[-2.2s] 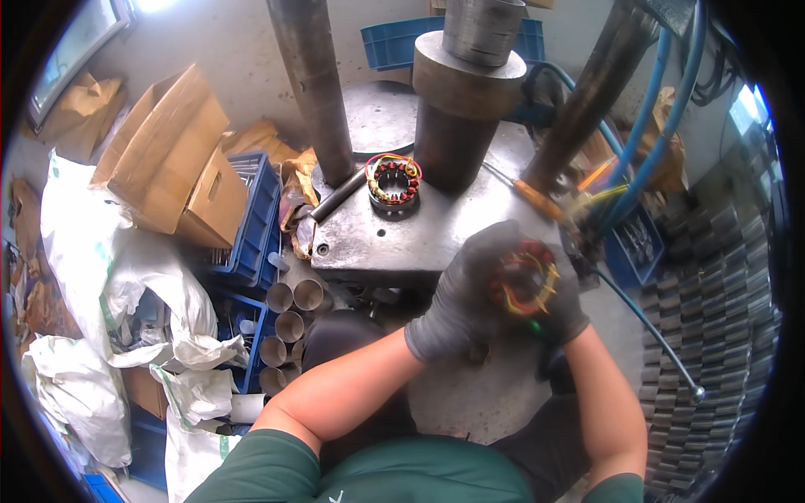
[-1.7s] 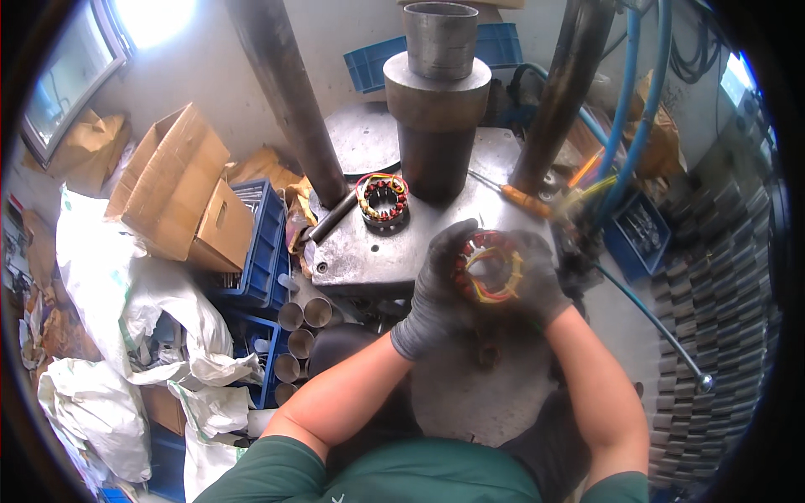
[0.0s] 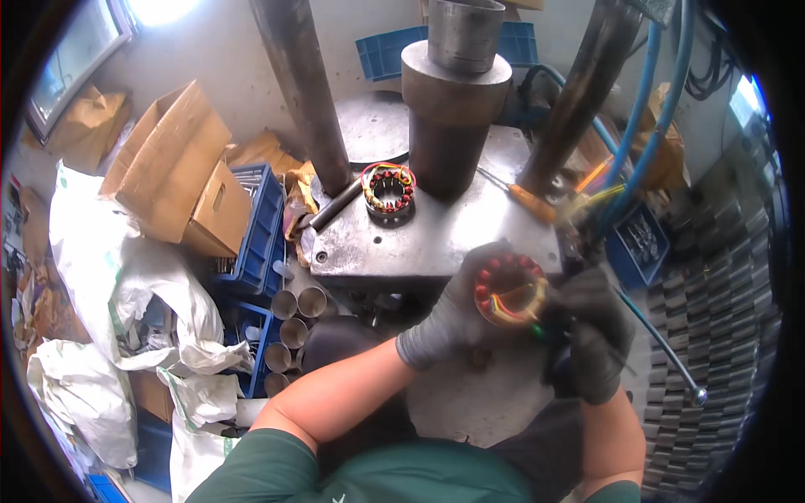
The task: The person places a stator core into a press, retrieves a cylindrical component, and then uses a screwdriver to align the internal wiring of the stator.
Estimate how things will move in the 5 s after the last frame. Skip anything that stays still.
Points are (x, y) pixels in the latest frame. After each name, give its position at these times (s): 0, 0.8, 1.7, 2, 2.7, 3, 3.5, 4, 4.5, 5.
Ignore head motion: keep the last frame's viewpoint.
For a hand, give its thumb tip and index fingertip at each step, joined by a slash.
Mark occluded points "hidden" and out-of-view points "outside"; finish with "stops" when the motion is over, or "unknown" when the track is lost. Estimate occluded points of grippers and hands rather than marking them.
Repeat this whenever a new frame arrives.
stator core with red and yellow windings: (509, 290) (515, 302) (517, 303) (511, 291) (502, 290) (503, 291) (503, 305) (487, 273) (434, 221) outside
thin metal rod tool: (610, 351) (562, 364) (557, 339) (555, 345) (548, 341) (522, 334) (509, 296) (499, 271) (491, 253) (507, 230)
left hand: (526, 333)/(506, 244) (523, 356)/(520, 260) (526, 341)/(518, 263) (522, 323)/(507, 251) (515, 318)/(502, 250) (513, 312)/(494, 251) (497, 317)/(496, 265) (499, 304)/(478, 235) (427, 226)/(424, 205) (468, 2)/outside
right hand: (574, 305)/(574, 287) (527, 345)/(527, 335) (536, 337)/(541, 331) (537, 341)/(540, 338) (532, 329)/(531, 323) (509, 339)/(512, 324) (524, 330)/(535, 313) (538, 283)/(536, 274) (502, 266)/(498, 249) (505, 291)/(510, 283)

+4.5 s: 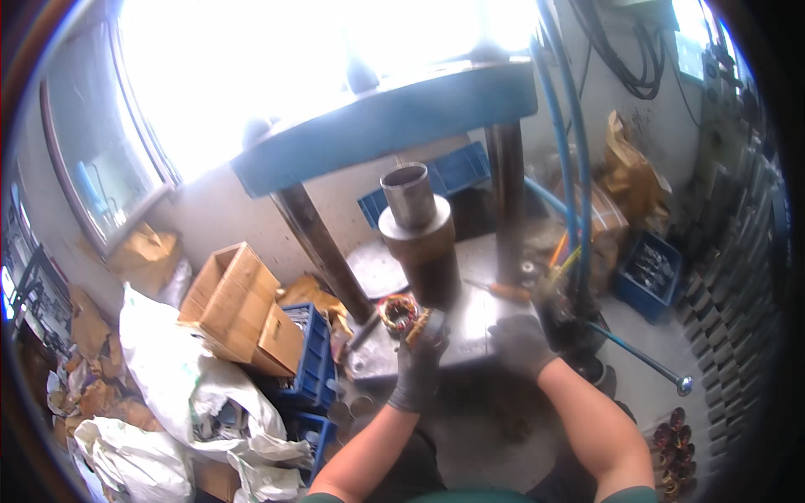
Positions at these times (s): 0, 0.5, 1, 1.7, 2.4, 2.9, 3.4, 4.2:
stator core with red and yellow windings: (425, 327) (404, 175) stops
thin metal rod tool: (488, 340) (488, 321) stops
shiny steel cylindrical sleeve: hidden hidden hidden hidden hidden hidden (370, 455) (290, 338)
blue press lever with metal knob: (638, 352) (638, 352) (638, 352) (638, 352) (635, 350) hidden hidden (640, 278)
left hand: (426, 332)/(425, 317) (412, 168)/(392, 148) (376, 150)/(391, 154) (412, 180)/(380, 162) (340, 340)/(323, 319) (367, 440)/(356, 432) (379, 461)/(369, 462) (266, 346)/(285, 324)
right hand: (500, 347)/(495, 336) (497, 364)/(505, 358) (502, 390)/(504, 382) (512, 399)/(510, 389) (683, 378)/(687, 360) unknown

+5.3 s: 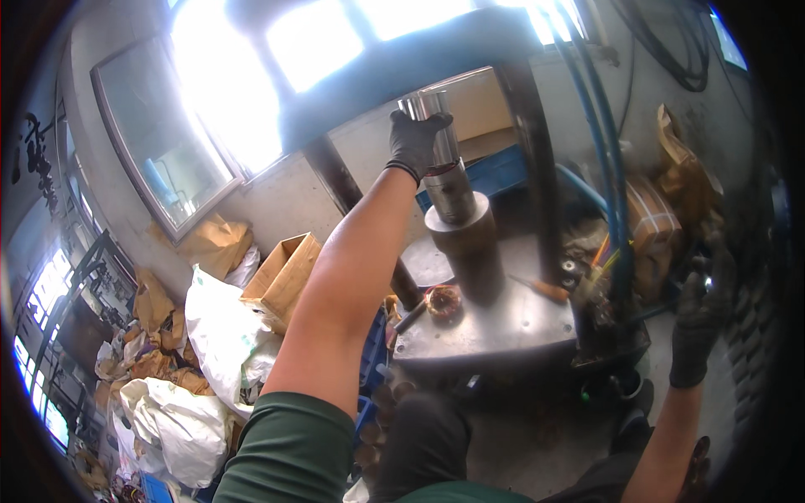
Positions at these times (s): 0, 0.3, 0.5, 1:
blue press lever with metal knob: (660, 306) (666, 330) (670, 342) (653, 355)
left hand: (451, 118)/(415, 115) (450, 123)/(422, 124) (449, 125)/(420, 125) (457, 174)/(434, 165)
right hand: (698, 276)/(710, 236) (705, 291)/(701, 279) (701, 308)/(699, 300) (659, 401)/(663, 367)

